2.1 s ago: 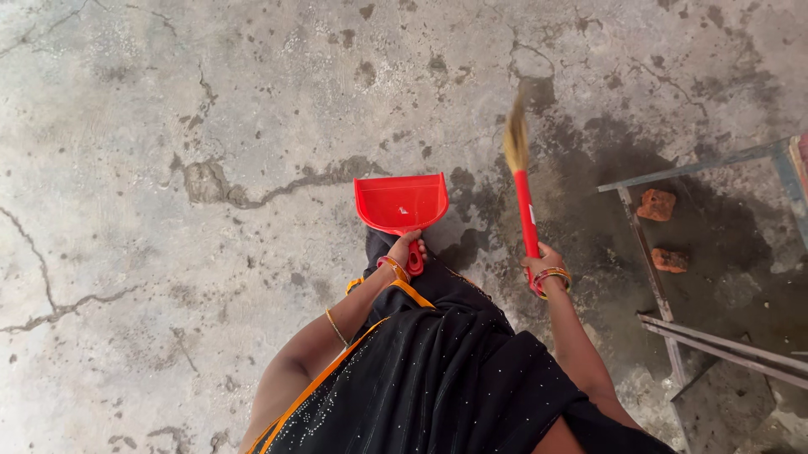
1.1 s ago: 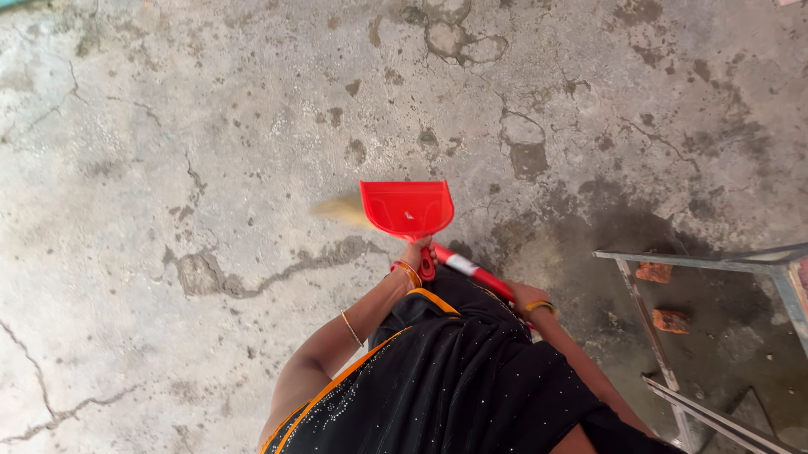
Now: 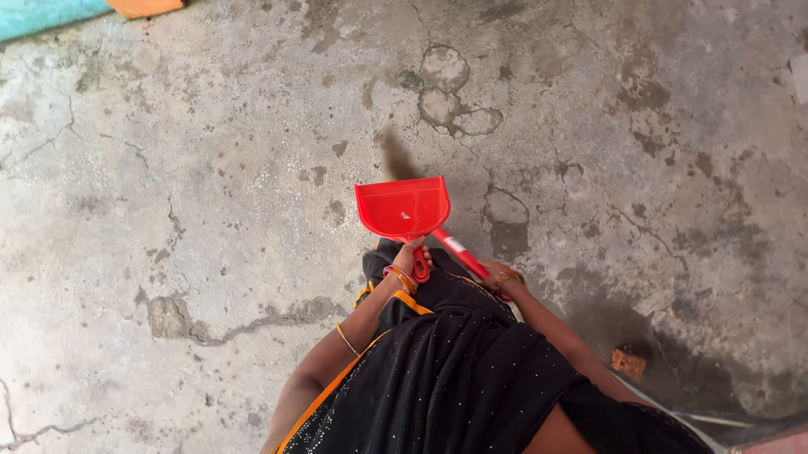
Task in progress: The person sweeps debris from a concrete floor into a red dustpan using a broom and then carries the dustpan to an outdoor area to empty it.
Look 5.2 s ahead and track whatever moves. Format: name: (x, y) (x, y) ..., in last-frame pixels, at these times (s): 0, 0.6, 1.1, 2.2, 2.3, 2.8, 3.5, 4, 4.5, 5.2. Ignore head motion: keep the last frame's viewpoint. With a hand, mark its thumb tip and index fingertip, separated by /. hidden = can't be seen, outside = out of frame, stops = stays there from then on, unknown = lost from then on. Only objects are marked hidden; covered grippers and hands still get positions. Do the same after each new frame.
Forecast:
red plastic dustpan: (404, 212) (377, 142) (313, 139) (318, 67) (320, 60) (317, 55) (295, 23) (238, 27) (209, 79) (97, 44)
grass broom with red handle: (438, 231) (433, 151) (450, 108) (504, 2) (529, 8) outside outside outside (227, 18) outside
left hand: (422, 236)/(423, 248) (396, 167)/(396, 177) (333, 159)/(335, 166) (343, 84)/(348, 95) (345, 77)/(350, 87) (345, 68)/(352, 75) (324, 36)/(330, 44) (266, 38)/(275, 46) (233, 77)/(242, 82) (129, 45)/(139, 48)
right hand: (475, 281)/(469, 258) (472, 233)/(478, 200) (448, 160)/(457, 147) (499, 57)/(509, 46) (510, 46)/(521, 38) (444, 40)/(444, 29) (442, 39)/(435, 17) outside (287, 29)/(278, 20) outside

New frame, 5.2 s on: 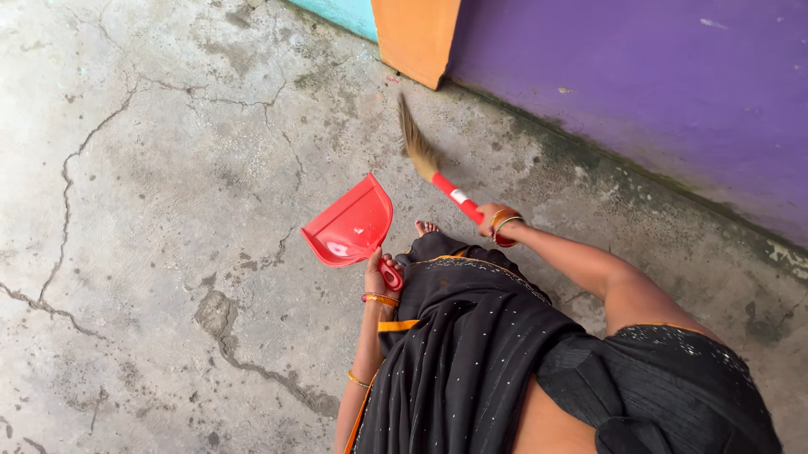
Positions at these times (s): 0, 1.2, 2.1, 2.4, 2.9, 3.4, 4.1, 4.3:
red plastic dustpan: (355, 227) (215, 235) (87, 238) (94, 260) outside (52, 340) (42, 356) (53, 347)
grass broom with red handle: (439, 180) (249, 102) (41, 207) (102, 248) (130, 274) outside (96, 323) (99, 317)
left hand: (377, 248)/(383, 258) (245, 235)/(255, 239) (110, 222)/(122, 218) (114, 240)/(120, 233) (26, 269)/(39, 263) (59, 313)/(67, 305) (31, 326)/(35, 314) (37, 318)/(41, 311)
right hand: (482, 231)/(476, 215) (291, 148)/(295, 130) (119, 161)/(105, 159) (126, 183)/(119, 199) (109, 187)/(113, 196) (3, 225)/outside (38, 276)/(62, 297) (37, 273)/(61, 288)

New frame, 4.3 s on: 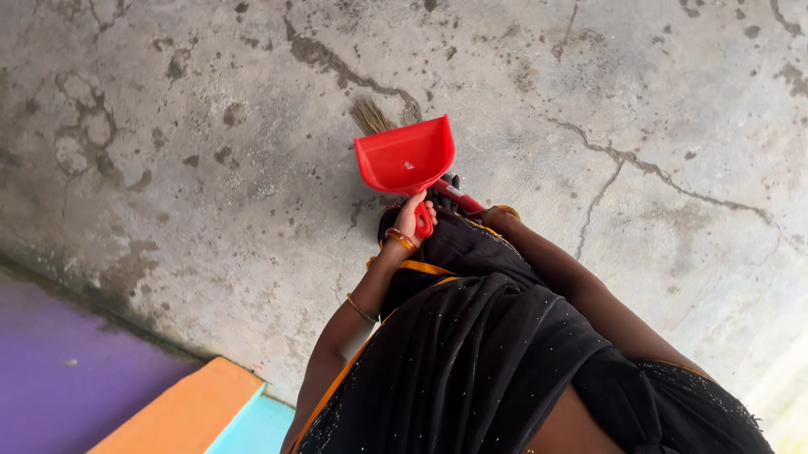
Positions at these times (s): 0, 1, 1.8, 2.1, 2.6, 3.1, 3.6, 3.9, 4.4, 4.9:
red plastic dustpan: (407, 160) (458, 156) (340, 89) (355, 80) outside outside outside outside outside outside
grass broom with red handle: (423, 175) (631, 210) (360, 145) (374, 117) (425, 54) (632, 39) outside outside outside outside
left hand: (421, 191)/(425, 198) (472, 191)/(472, 200) (366, 119)/(367, 123) (372, 109)/(373, 116) (424, 18)/(426, 33) outside outside outside outside outside
right hand: (478, 224)/(466, 205) (569, 244)/(597, 231) (426, 168)/(412, 160) (437, 139)/(434, 138) (498, 74)/(488, 74) (604, 104)/(615, 96) (566, 37)/(609, 17) outside outside outside

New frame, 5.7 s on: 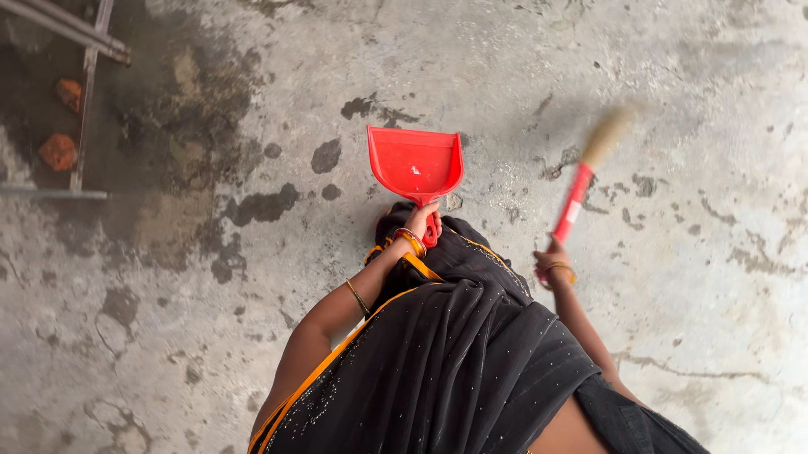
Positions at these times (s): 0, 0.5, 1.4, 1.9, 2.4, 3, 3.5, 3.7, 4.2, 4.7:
red plastic dustpan: (417, 166) (458, 127) (495, 176) (518, 189) (556, 231) (608, 313) (667, 349) (692, 367) (724, 430) outside
grass broom with red handle: (582, 177) (437, 191) (503, 345) (481, 328) (580, 342) outside (573, 383) (626, 390) (519, 451) outside
left hand: (436, 202)/(435, 210) (454, 172)/(451, 173) (464, 196)/(459, 195) (485, 202)/(475, 203) (523, 245)/(513, 245) (583, 327)/(571, 319) (644, 361)/(634, 352) (667, 379)/(654, 369) (691, 430)/(680, 420) outside/(679, 444)
right hand: (530, 248)/(547, 224) (478, 247)/(471, 234) (408, 334)/(405, 339) (467, 304)/(463, 314) (518, 339)/(521, 340) (404, 414)/(399, 420) (507, 393)/(515, 400) (553, 414)/(576, 420) (474, 405)/(467, 425) (497, 446)/outside

